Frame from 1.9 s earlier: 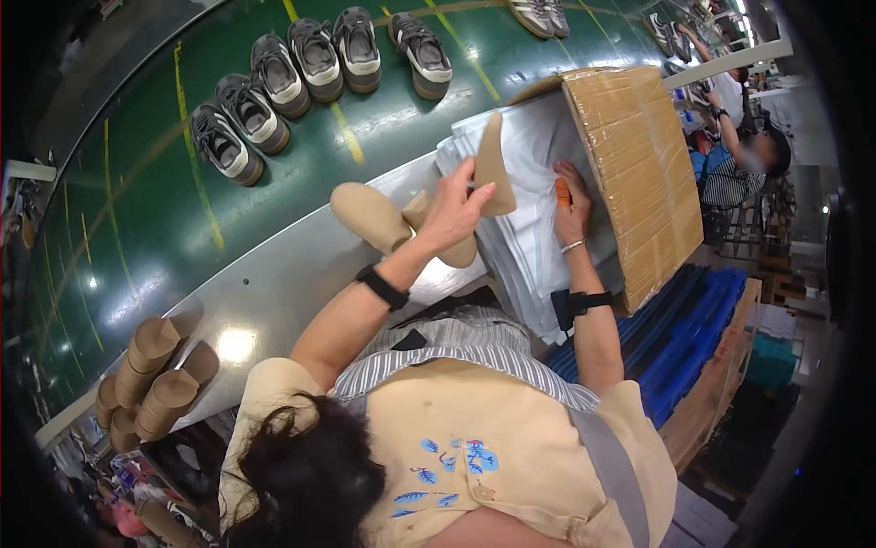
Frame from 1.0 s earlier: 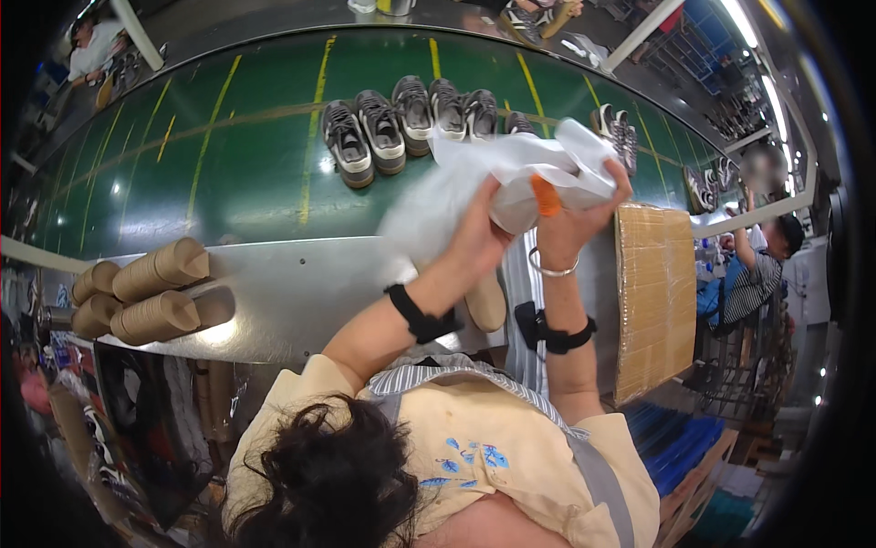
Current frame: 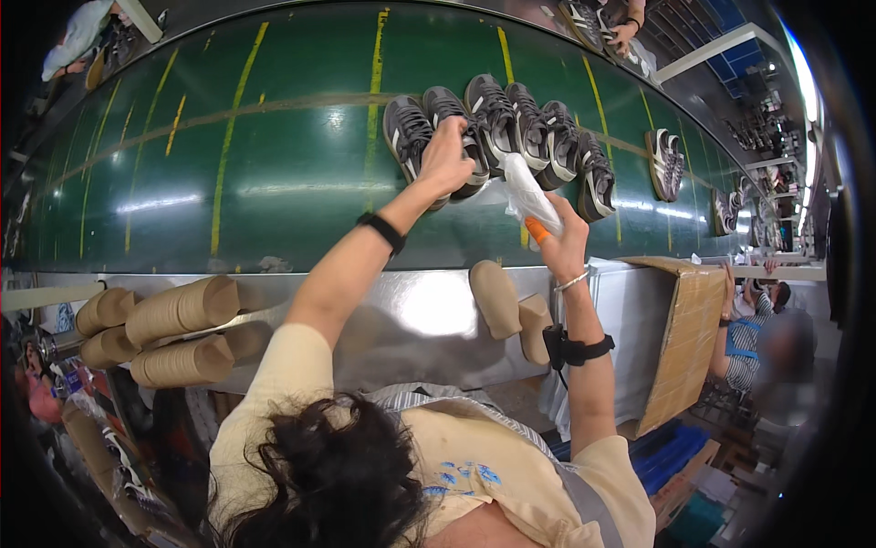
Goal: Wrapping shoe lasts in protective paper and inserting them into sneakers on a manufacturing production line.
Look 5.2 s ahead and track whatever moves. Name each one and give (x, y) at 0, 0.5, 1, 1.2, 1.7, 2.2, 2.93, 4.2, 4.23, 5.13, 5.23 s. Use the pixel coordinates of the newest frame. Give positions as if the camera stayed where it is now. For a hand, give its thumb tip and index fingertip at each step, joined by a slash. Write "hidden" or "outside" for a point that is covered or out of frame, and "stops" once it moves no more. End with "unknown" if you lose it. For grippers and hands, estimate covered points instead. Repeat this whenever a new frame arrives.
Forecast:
brown cardboard shoe form: (531, 196) (472, 153) hidden hidden hidden hidden hidden hidden hidden hidden hidden
white tissue paper sheet: (528, 192) (471, 152) hidden hidden hidden hidden hidden hidden hidden hidden hidden
grey sneaker with white stripes: (456, 134) (453, 134) (456, 138) (463, 138) (488, 135) stops
grey sneaker with white stripes: (408, 140) (408, 140) (408, 140) (408, 140) (408, 140) (408, 140) (408, 140) (408, 140) (408, 140) (460, 161) (465, 161)
brown cardboard shoe form: hidden hidden hidden hidden (207, 294) (225, 345) (596, 302) (532, 286) (522, 245) (480, 177) (482, 176)
white tissue paper sheet: hidden hidden hidden hidden hidden hidden (605, 338) (533, 280) (519, 234) (479, 173) (481, 174)
left hand: (473, 160)/(469, 131) (463, 139)/(463, 126) (464, 152)/(465, 137) (402, 180)/(401, 161) (213, 321)/(204, 279) (228, 346)/(231, 288) (593, 317)/(599, 294) (522, 273)/(528, 248) (513, 258)/(519, 233) (480, 160)/(476, 142) (480, 158)/(474, 138)
right hand: (530, 218)/(543, 194) (470, 159)/(487, 146) (473, 142)/(476, 125) (477, 142)/(473, 114) (223, 303)/(218, 296) (263, 328)/(263, 321) (627, 318)/(627, 306) (529, 253)/(557, 230) (523, 256)/(556, 225) (485, 186)/(494, 171) (483, 184)/(494, 172)

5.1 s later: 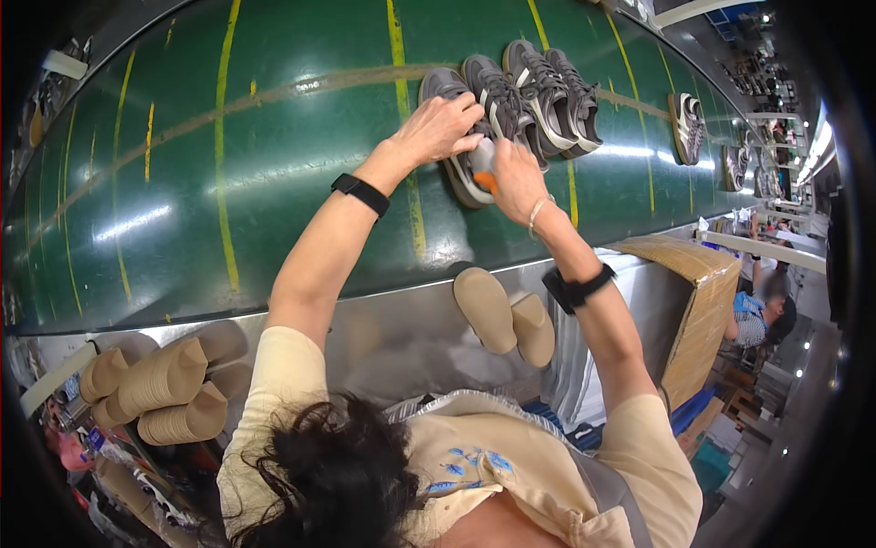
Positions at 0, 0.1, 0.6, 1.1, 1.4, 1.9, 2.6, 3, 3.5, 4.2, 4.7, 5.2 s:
grey sneaker with white stripes: (456, 137) (462, 137) (456, 115) (692, 270) stops
pair of grey sneakers: hidden hidden hidden hidden hidden hidden hidden hidden hidden (588, 338) (558, 322) (560, 318)
pair of grey sneakers: hidden hidden hidden hidden hidden hidden hidden hidden hidden (630, 359) (594, 343) (574, 331)
left hand: (483, 140)/(476, 118) (482, 138)/(473, 113) (483, 159)/(445, 115) (659, 525)/(739, 467) outside outside (485, 502)/(484, 504) (480, 512)/(487, 511) (514, 482)/(531, 473) (598, 358)/(595, 350) (552, 343)/(547, 320) (555, 336)/(550, 317)
right hand: (490, 171)/(500, 151) (487, 167)/(500, 152) (500, 131)/(509, 108) (558, 454)/(565, 451) (502, 496)/(511, 495) (458, 514)/(461, 515) (412, 507)/(410, 507) (409, 513)/(409, 514) (456, 512)/(460, 511) (620, 381)/(621, 379) (589, 352)/(589, 348) (575, 339)/(579, 328)

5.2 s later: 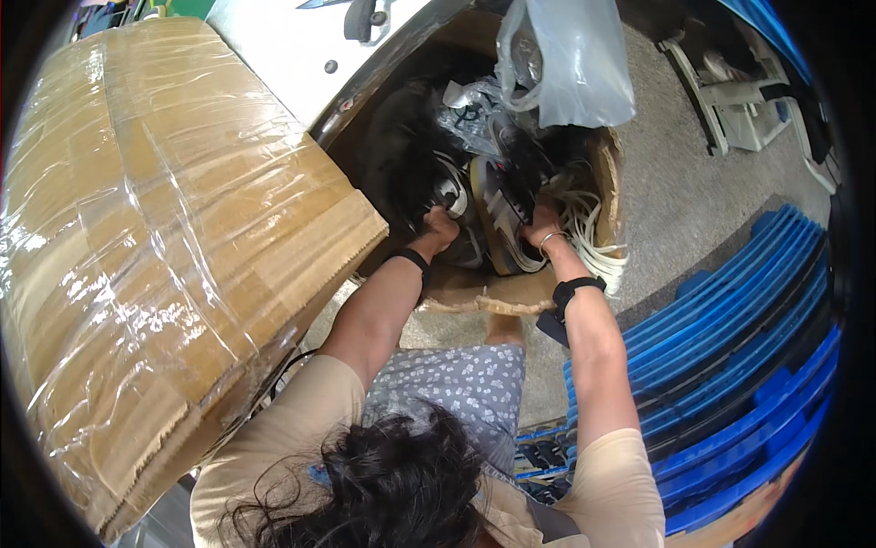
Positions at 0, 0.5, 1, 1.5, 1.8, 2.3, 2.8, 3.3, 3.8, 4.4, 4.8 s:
pair of grey sneakers: (449, 203) (454, 210) (449, 225) (423, 289) (421, 371) (380, 407) (303, 419) (167, 322) (194, 280) (197, 291) (169, 265)
pair of grey sneakers: (509, 208) (510, 216) (515, 208) (548, 209) (610, 235) hidden hidden hidden (85, 90) hidden (93, 269)
bundle of white shoelaces: (591, 240) (591, 240) (591, 240) (545, 254) (513, 263) (518, 322) (437, 394) (304, 419) (381, 398) hidden hidden
left hand: (457, 232)/(448, 205) (442, 233)/(440, 208) (428, 244)/(422, 221) (415, 346)/(418, 317) (396, 429)/(408, 406) (370, 444)/(376, 422) (299, 447)/(295, 435) (179, 367)/(168, 355) (198, 323)/(194, 312) (196, 346)/(193, 334) (162, 324)/(159, 314)
right hand: (530, 220)/(535, 197) (533, 229)/(528, 196) (515, 213)/(521, 193) (567, 219)/(553, 211) (644, 279)/(616, 245) unknown

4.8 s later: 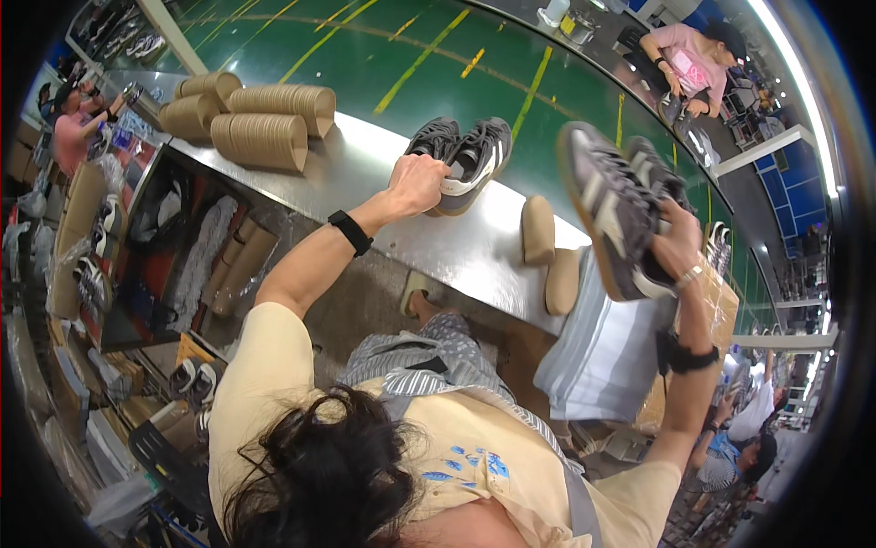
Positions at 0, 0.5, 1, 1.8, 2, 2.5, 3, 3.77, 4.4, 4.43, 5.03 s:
pair of grey sneakers: (460, 162) (421, 78) (430, 85) stops
pair of grey sneakers: (623, 205) (494, 107) (500, 114) stops
long stack of cardboard shoe forms: (281, 107) (281, 107) (281, 107) (396, 135) (388, 125) (370, 140) (339, 127) stops
long stack of cardboard shoe forms: (260, 141) (260, 141) (260, 141) (394, 164) (407, 163) stops
brown cardboard shoe form: hidden hidden hidden hidden (438, 147) (424, 160) (482, 174) (608, 242) (597, 187) (593, 185) (537, 106)
white tissue paper sheet: hidden hidden hidden hidden hidden hidden (638, 280) (615, 279) (616, 150) (611, 148) (529, 90)
left hand: (428, 184)/(440, 178) (388, 88)/(395, 72) (234, 122)/(236, 95) (368, 142)/(358, 106) (424, 156)/(438, 119) (418, 177)/(436, 145) (468, 175)/(477, 163) (597, 253)/(603, 234) (602, 169)/(608, 166) (601, 159)/(608, 154) (529, 106)/(533, 101)
right hand: (643, 227)/(654, 206) (501, 133)/(509, 118) (398, 169)/(400, 143) (463, 196)/(460, 181) (443, 169)/(444, 166) (424, 170)/(423, 171) (529, 201)/(535, 196) (622, 258)/(639, 249) (621, 163)/(687, 190) (618, 164)/(683, 191) (518, 128)/(552, 115)

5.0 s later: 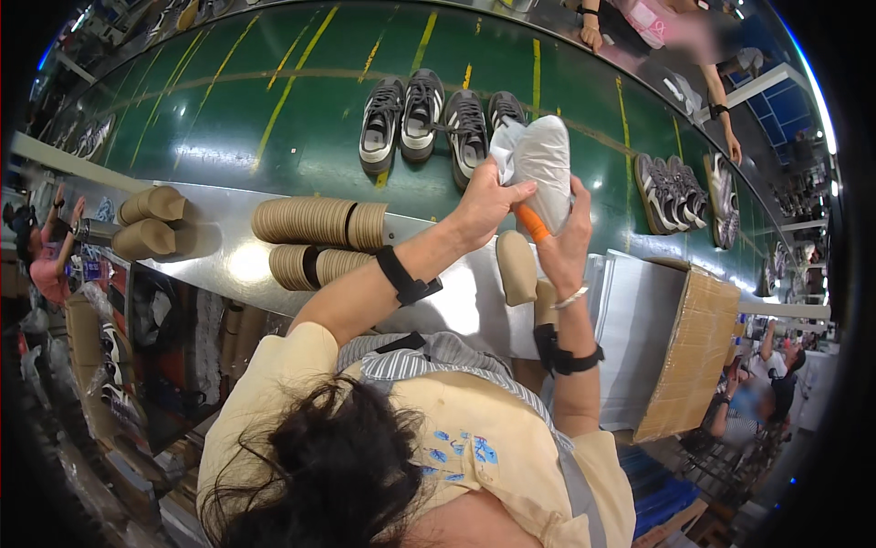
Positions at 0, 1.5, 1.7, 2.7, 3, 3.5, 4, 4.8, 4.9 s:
brown cardboard shoe form: hidden hidden hidden (580, 279) (601, 272) (652, 200) (558, 226) (533, 177) (532, 179)
white tissue paper sheet: hidden (605, 277) (605, 277) (594, 332) (603, 327) (594, 253) (551, 212) (526, 169) (526, 172)
left hand: (535, 177)/(537, 161) (362, 246)/(374, 225) (380, 305)/(391, 257) (573, 304)/(568, 282) (588, 298)/(601, 269) (558, 369)/(577, 353) (559, 216)/(568, 187) (510, 151)/(519, 125) (511, 152)/(522, 126)
right hand: (526, 206)/(562, 178) (471, 196)/(477, 185) (401, 281)/(404, 276) (609, 315)/(615, 313) (620, 306)/(630, 294) (623, 202)/(670, 173) (572, 201)/(584, 204) (543, 204)/(552, 182) (541, 201)/(549, 182)

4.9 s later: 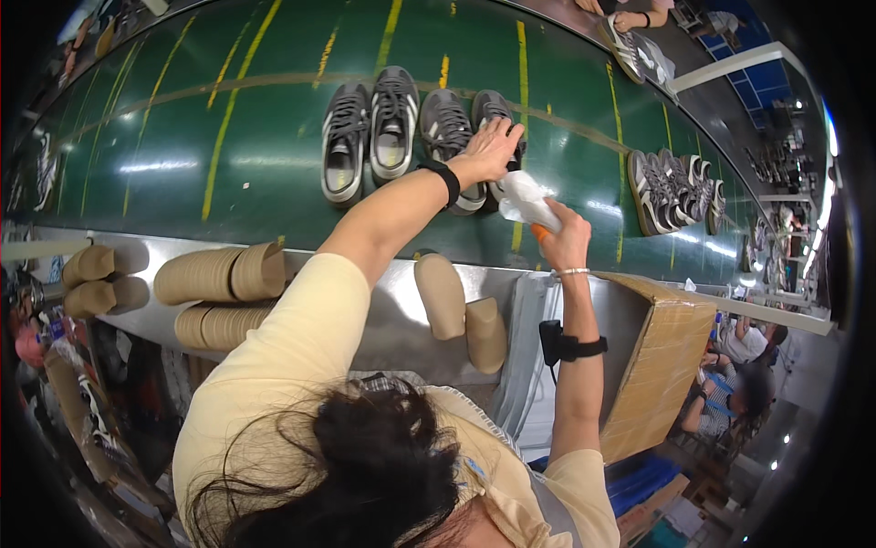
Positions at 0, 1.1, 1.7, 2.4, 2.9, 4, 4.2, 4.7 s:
pair of grey sneakers: (368, 134) (368, 134) (368, 134) (343, 123) (298, 134) stops
pair of grey sneakers: (472, 141) (491, 156) (496, 123) stops
brown cardboard shoe form: (530, 201) (525, 179) hidden hidden hidden hidden hidden hidden
white tissue paper sheet: (526, 199) (524, 175) hidden hidden hidden hidden hidden hidden
left hand: (503, 162)/(518, 131) (477, 216)/(477, 198) (449, 163)/(458, 152) (252, 298)/(250, 255) (243, 290)/(234, 246) (84, 281)/(72, 277) (93, 276)/(79, 270) (62, 286)/(68, 262)
right hand: (540, 229)/(549, 205) (517, 185)/(538, 165) (528, 138)/(542, 129) (344, 135)/(361, 104) (265, 249)/(268, 236) (105, 287)/(105, 280) (104, 287)/(104, 283) (83, 262)/(83, 258)

